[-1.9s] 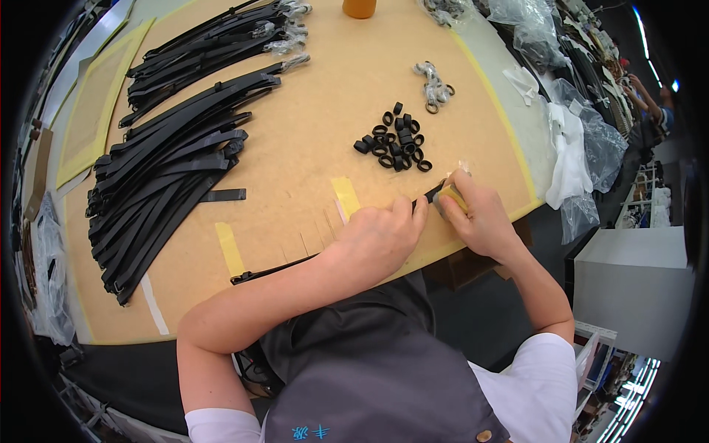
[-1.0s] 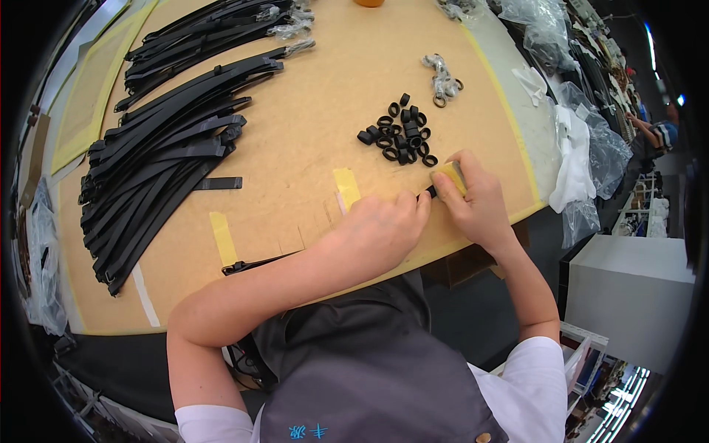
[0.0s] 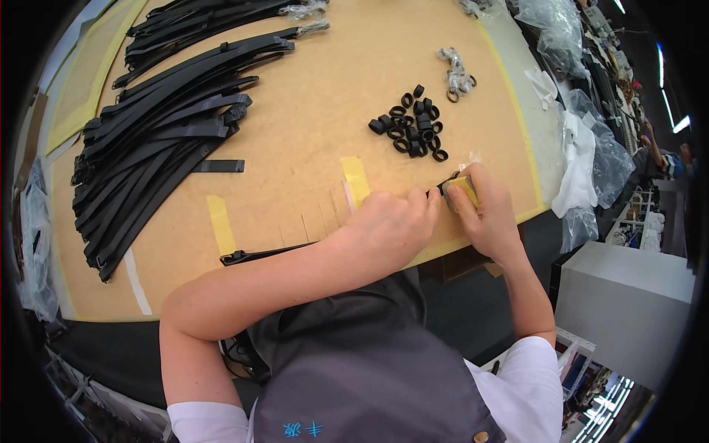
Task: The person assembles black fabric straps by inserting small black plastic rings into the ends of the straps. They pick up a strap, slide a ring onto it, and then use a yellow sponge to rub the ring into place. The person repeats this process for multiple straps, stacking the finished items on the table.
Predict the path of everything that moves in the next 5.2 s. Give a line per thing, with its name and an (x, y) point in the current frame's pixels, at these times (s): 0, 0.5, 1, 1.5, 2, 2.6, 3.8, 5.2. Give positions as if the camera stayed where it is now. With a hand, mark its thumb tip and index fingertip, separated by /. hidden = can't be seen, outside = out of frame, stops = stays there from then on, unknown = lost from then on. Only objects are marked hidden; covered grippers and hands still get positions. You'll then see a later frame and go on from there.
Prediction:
yellow sponge block: (461, 192) (459, 181) (459, 169) (455, 179) (464, 196) (473, 165) (511, 164) (509, 161)
black strap with clasp: (299, 247) (288, 248) (295, 246) (296, 247) (301, 247) (303, 246) (285, 248) (168, 243)
left hand: (408, 224)/(430, 190) (407, 224)/(427, 189) (408, 225)/(426, 190) (410, 227)/(426, 192) (410, 225)/(431, 189) (409, 225)/(431, 192) (408, 225)/(431, 192) (290, 180)/(291, 174)
right hand: (452, 189)/(461, 180) (452, 179)/(463, 173) (449, 168)/(460, 162) (446, 177)/(455, 169) (455, 195)/(462, 187) (460, 169)/(467, 163) (510, 172)/(518, 158) (320, 147)/(324, 185)

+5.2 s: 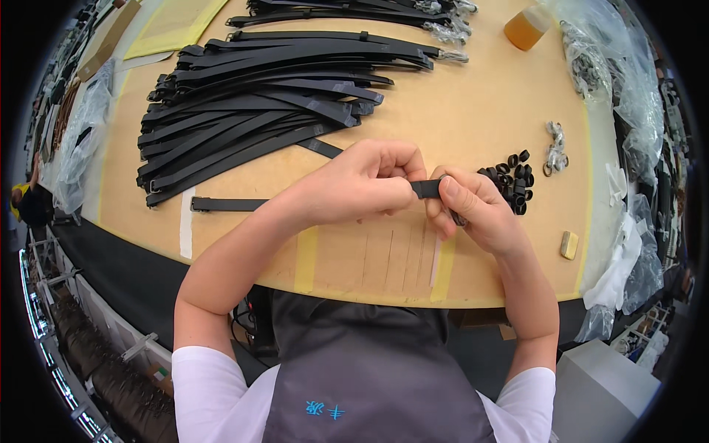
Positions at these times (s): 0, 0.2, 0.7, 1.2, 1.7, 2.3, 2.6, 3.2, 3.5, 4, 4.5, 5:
black strap with clasp: (257, 205) (268, 203) (272, 202) (275, 202) (274, 200) (291, 196) (295, 197) (265, 199) (362, 186) (374, 202) (317, 168) outside
left hand: (410, 198)/(410, 193) (407, 200)/(409, 198) (406, 188)/(407, 201) (403, 215)/(403, 209) (400, 210)/(406, 209) (423, 207)/(411, 211) (421, 195)/(407, 202) (415, 213)/(412, 203) (395, 205)/(395, 184) (396, 224)/(400, 206) (272, 180)/(277, 136) (299, 22)/outside
right hand: (446, 180)/(431, 213) (441, 186)/(429, 217) (436, 189)/(427, 221) (431, 191)/(426, 223) (427, 193)/(422, 221) (439, 190)/(426, 215) (437, 187)/(421, 212) (450, 180)/(434, 212) (458, 176)/(437, 211) (419, 225)/(434, 240) (459, 179)/(467, 190) (420, 22)/outside

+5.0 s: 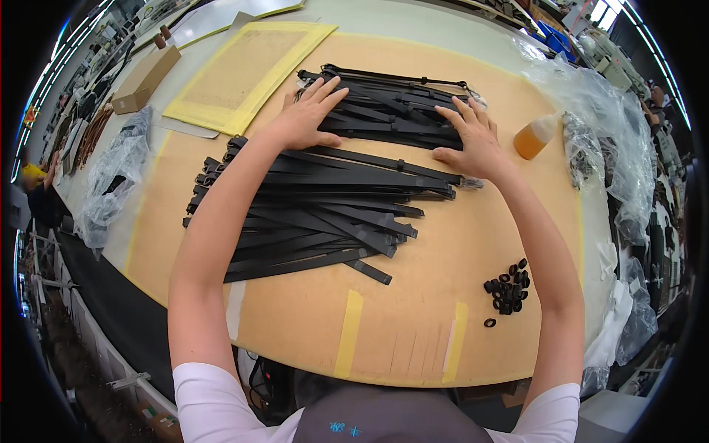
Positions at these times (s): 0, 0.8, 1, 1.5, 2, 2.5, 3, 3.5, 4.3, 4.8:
black strap with clasp: (377, 161) (377, 161) (371, 159) (388, 143) (391, 145) (397, 150) (414, 206) (411, 245) stops
left hand: (338, 134)/(344, 89) (333, 187)/(333, 172) (331, 189)/(332, 177) (360, 148)/(370, 128) (312, 138)/(314, 126) (301, 147)/(305, 128) (262, 197)/(256, 200) (258, 226)/(238, 218) (294, 237)/(281, 205) (305, 249)/(301, 230)
right hand: (444, 143)/(443, 109) (438, 192)/(440, 184) (445, 176)/(449, 168) (456, 148)/(455, 161) (475, 173)/(463, 159) (493, 192)/(492, 166) (530, 238)/(549, 248) (536, 265)/(546, 291) (526, 251)/(537, 272) (526, 247)/(536, 269)

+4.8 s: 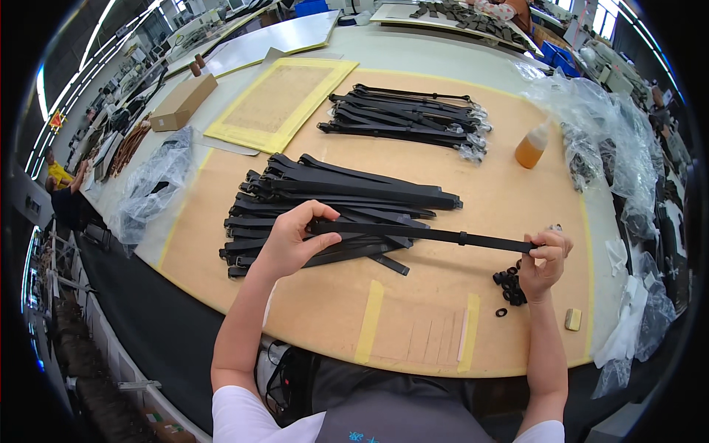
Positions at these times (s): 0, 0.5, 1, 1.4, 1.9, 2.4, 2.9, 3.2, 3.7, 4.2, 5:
black strap with clasp: (427, 234) (436, 237) (436, 235) (438, 239) (445, 225) (420, 115) hidden hidden hidden hidden hidden
black strap with buckle: hidden hidden hidden hidden hidden hidden hidden (393, 186) (386, 191) (384, 174) (368, 300)
left hand: (337, 237)/(335, 221) (350, 245)/(338, 225) (352, 242)/(351, 225) (353, 242)/(351, 228) (345, 223)/(345, 218) (349, 98)/(345, 99) (362, 144)/(366, 132) (369, 181)/(371, 175) (371, 191)/(369, 180) (372, 176)/(366, 169) (334, 290)/(356, 279)
right hand: (528, 238)/(537, 254) (543, 238)/(556, 249) (537, 239)/(549, 248) (537, 239)/(548, 248) (534, 220)/(546, 229) (495, 133)/(496, 124) (479, 197)/(480, 196) (446, 194)/(448, 189) (449, 200)/(451, 192) (452, 194)/(453, 186) (443, 308)/(438, 308)

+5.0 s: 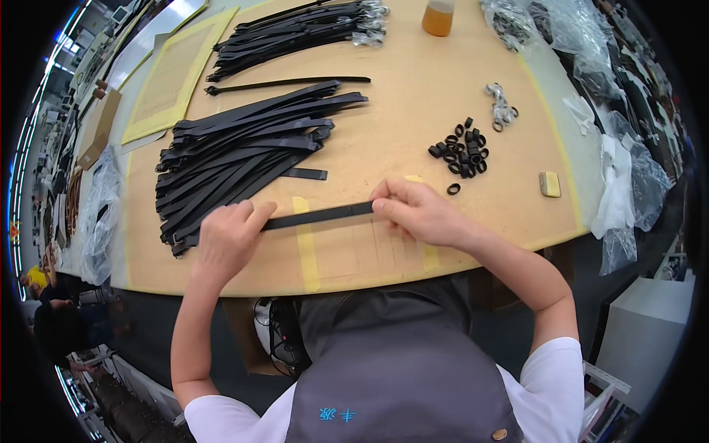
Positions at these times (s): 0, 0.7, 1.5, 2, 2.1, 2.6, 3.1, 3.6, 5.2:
black strap with buckle: (290, 221) (292, 212) (275, 209) (266, 202) (267, 202) (266, 201) (268, 206) (277, 205) (265, 202)
small black ring: (453, 189) (445, 183) (415, 172) (395, 154) (393, 157) (388, 160) (385, 164) (370, 183) (329, 179)
left hand: (257, 225)/(271, 204) (380, 206)/(379, 185) (366, 194)/(363, 173) (353, 181)/(350, 160) (355, 182)/(352, 160) (353, 185)/(349, 165) (356, 190)/(346, 159) (365, 199)/(361, 176) (352, 182)/(351, 163)
right hand: (375, 202)/(374, 205) (446, 190)/(454, 182) (415, 176)/(417, 168) (402, 164)/(397, 149) (401, 168)/(396, 154) (392, 171)/(389, 128) (388, 178)/(383, 133) (375, 185)/(368, 165) (393, 152)/(388, 147)

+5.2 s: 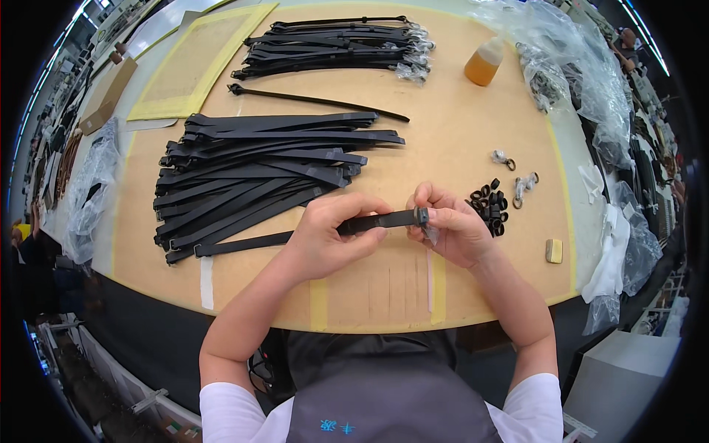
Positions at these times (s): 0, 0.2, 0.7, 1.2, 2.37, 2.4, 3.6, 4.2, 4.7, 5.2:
black strap with buckle: (285, 237) (289, 241) (290, 244) (296, 244) (292, 255) stops
small black ring: (357, 225) (358, 232) (358, 243) hidden hidden hidden hidden hidden hidden hidden
plastic-wrapped metal clasp: (428, 228) (411, 238) (401, 252) (403, 263) (419, 258) (419, 258) (420, 246) hidden hidden hidden
left hand: (381, 232)/(383, 214) (384, 240)/(385, 222) (384, 253)/(384, 233) (385, 263)/(386, 255) (379, 257)/(380, 240) (379, 257)/(380, 240) (385, 260)/(389, 245) (383, 267)/(386, 253) (391, 274)/(394, 262) (391, 275)/(389, 261)
right hand: (430, 212)/(424, 204) (418, 222)/(413, 215) (418, 237)/(408, 231) (398, 257)/(388, 252) (391, 248)/(393, 254) (391, 248)/(394, 254) (395, 251)/(397, 254) (396, 259)/(397, 271) (398, 261)/(401, 273) (394, 262)/(411, 276)

